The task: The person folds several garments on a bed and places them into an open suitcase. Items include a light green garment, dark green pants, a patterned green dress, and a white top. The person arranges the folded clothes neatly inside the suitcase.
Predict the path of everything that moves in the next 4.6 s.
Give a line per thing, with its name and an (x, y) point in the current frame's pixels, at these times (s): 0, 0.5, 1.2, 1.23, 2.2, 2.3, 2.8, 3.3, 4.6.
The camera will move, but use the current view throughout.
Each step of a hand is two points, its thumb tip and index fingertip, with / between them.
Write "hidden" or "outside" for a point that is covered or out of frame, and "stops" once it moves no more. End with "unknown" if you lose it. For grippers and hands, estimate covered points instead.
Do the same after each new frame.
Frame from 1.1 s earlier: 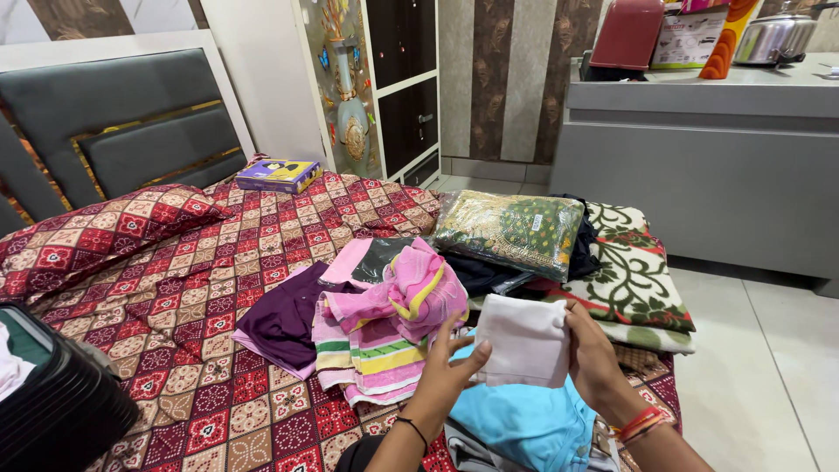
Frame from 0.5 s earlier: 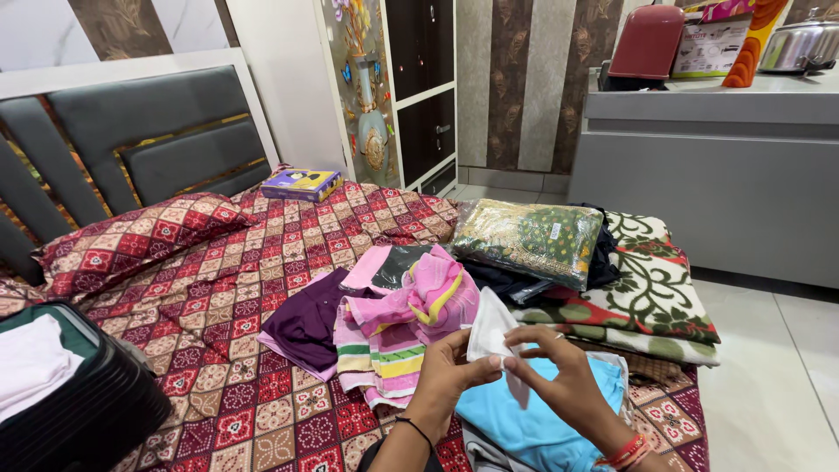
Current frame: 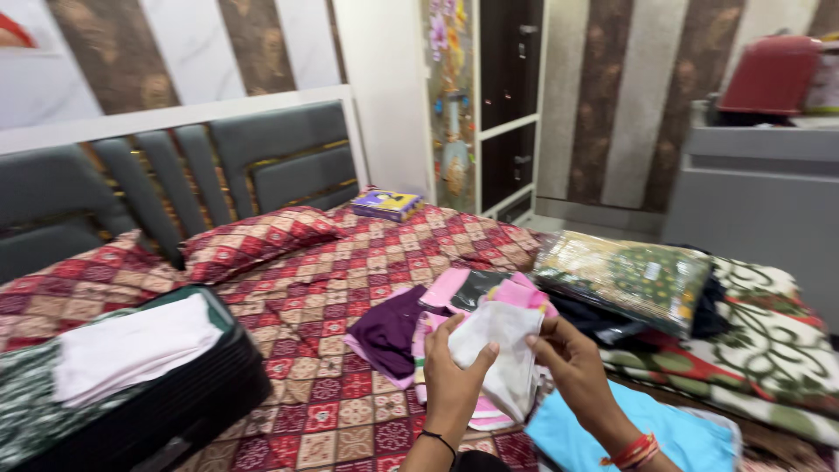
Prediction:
white cloth: (501, 349) (318, 370) outside outside (179, 418) (173, 426) (188, 415) (149, 450) outside
left hand: (495, 350)/(466, 320) (285, 362)/(261, 361) (92, 407)/(109, 385) (97, 409)/(107, 389) outside outside outside outside outside
right hand: (528, 342)/(524, 338) (320, 300)/(308, 297) (146, 399)/(162, 394) (146, 400)/(161, 395) (363, 209)/(367, 212) (362, 202)/(369, 204) (337, 225)/(344, 227) (397, 313)/(400, 314) (414, 388)/(407, 381)

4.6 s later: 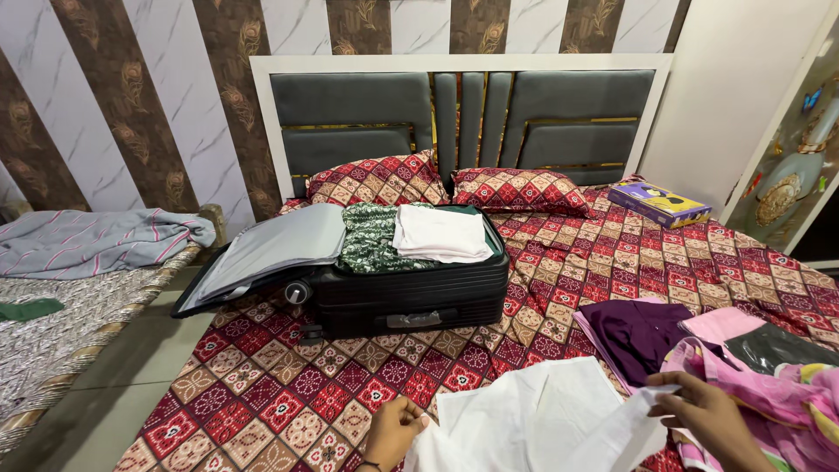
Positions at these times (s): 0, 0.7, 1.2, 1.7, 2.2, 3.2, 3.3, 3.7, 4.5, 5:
white cloth: (537, 422) (543, 441) (540, 433) (540, 424) (545, 424) (548, 406) (540, 374) (509, 376) (504, 427) (512, 447)
left hand: (426, 421)/(419, 420) (442, 408)/(436, 408) (453, 405)/(452, 399) (430, 389)/(427, 386) (433, 418)/(431, 415) (415, 380)/(411, 379) (397, 357)/(394, 357) (355, 335)/(354, 337) (384, 379)/(369, 375) outside
right hand: (662, 395)/(653, 384) (600, 376)/(609, 369) (588, 365)/(598, 364) (597, 355)/(606, 355) (638, 357)/(643, 357) (657, 348)/(663, 352) (666, 340)/(672, 344) (659, 358)/(661, 360) (610, 386)/(618, 379) (589, 457)/(602, 459)

